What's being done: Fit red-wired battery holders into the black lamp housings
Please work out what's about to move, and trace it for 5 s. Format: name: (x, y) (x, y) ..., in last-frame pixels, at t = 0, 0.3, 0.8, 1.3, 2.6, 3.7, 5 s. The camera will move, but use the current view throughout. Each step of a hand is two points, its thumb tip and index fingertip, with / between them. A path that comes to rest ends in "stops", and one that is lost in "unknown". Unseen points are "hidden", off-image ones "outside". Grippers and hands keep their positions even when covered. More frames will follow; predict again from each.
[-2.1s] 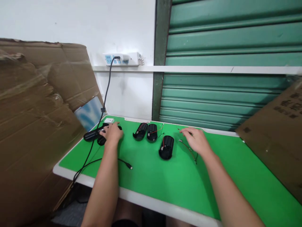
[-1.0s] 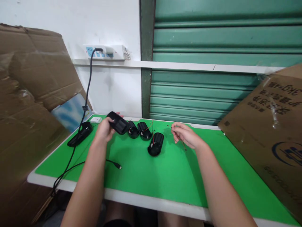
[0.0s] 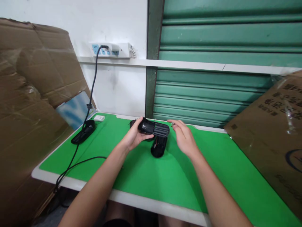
black lamp housing: (154, 129) (157, 133) (160, 136) (160, 136) (159, 135) (153, 127) (158, 128)
red battery wire with contacts: (171, 125) (168, 128) (164, 128) (161, 130) (159, 129) (161, 128) (160, 130)
left hand: (143, 118)/(149, 122) (150, 121)/(157, 125) (154, 124)/(161, 128) (155, 126)/(164, 129) (155, 127)/(162, 124) (154, 128)/(154, 122) (158, 132)/(159, 119)
right hand: (174, 124)/(166, 122) (167, 129)/(162, 122) (167, 127)/(161, 126) (163, 133)/(159, 132) (164, 133)/(159, 123) (164, 128)/(164, 126) (162, 129)/(162, 128)

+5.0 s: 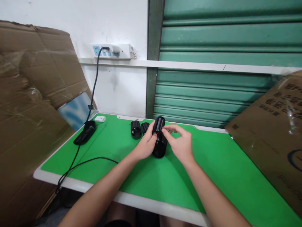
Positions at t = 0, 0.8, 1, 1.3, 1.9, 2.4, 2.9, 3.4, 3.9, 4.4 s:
black lamp housing: (159, 129) (159, 131) (159, 130) (158, 130) (158, 128) (162, 131) (161, 131) (160, 131) (160, 131) (130, 116)
red battery wire with contacts: (161, 131) (160, 134) (160, 134) (160, 133) (159, 134) (158, 135) hidden hidden hidden (134, 114)
left hand: (159, 133)/(159, 120) (162, 135)/(164, 121) (161, 135)/(164, 122) (161, 136)/(163, 123) (159, 137)/(160, 121) (159, 137)/(162, 125) (159, 134)/(162, 127) (158, 134)/(162, 129) (159, 135)/(162, 129) (131, 116)/(132, 112)
right hand: (163, 129)/(163, 128) (163, 133)/(163, 123) (163, 134)/(165, 127) (162, 133)/(165, 132) (160, 135)/(161, 136) (164, 132)/(165, 116) (161, 135)/(163, 116) (159, 136)/(162, 117) (159, 136)/(162, 118) (172, 129)/(178, 136)

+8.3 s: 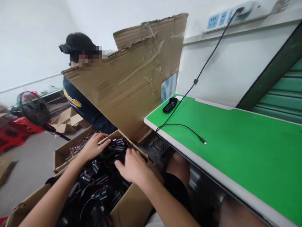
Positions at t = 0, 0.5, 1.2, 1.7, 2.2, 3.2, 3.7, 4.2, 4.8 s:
bunch of black lamp housings: (115, 153) (115, 153) (105, 160) (109, 151) (109, 158) (83, 162) (75, 158) (80, 157) (77, 155)
left hand: (111, 141)/(110, 139) (111, 144)/(112, 140) (100, 191)/(100, 174) (104, 143)/(100, 142) (104, 147)/(105, 145) (81, 146)/(75, 134) (82, 131)/(72, 118) (90, 132)/(78, 119) (90, 132)/(79, 117)
right hand: (119, 161)/(128, 152) (114, 147)/(127, 145) (105, 155)/(121, 145) (104, 147)/(118, 145) (104, 155)/(112, 146) (71, 152)/(88, 134) unknown

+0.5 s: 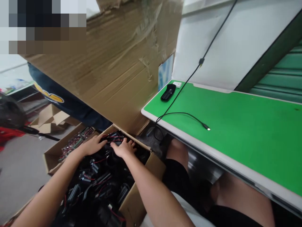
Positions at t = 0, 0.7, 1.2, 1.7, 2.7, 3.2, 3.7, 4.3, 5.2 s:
bunch of black lamp housings: (108, 153) (103, 161) (106, 151) (107, 159) (73, 184) (52, 193) (65, 182) (60, 182) (131, 118)
left hand: (107, 142)/(107, 136) (103, 192)/(99, 175) (99, 142)/(93, 141) (100, 147)/(100, 144) (68, 155)/(58, 138) (64, 138)/(45, 119) (78, 136)/(57, 119) (78, 137)/(57, 117) unknown
right hand: (111, 144)/(125, 140) (102, 155)/(118, 141) (99, 147)/(115, 141) (101, 155)/(109, 144) (55, 164)/(75, 136) unknown

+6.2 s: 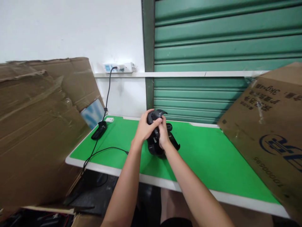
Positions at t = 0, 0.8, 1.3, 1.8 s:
bunch of black lamp housings: (159, 134) (149, 136) (141, 140) (122, 150)
left hand: (161, 119)/(155, 110) (133, 129)/(129, 123) (117, 148)/(124, 143) outside
right hand: (155, 120)/(156, 114) (146, 124)/(148, 119) unknown

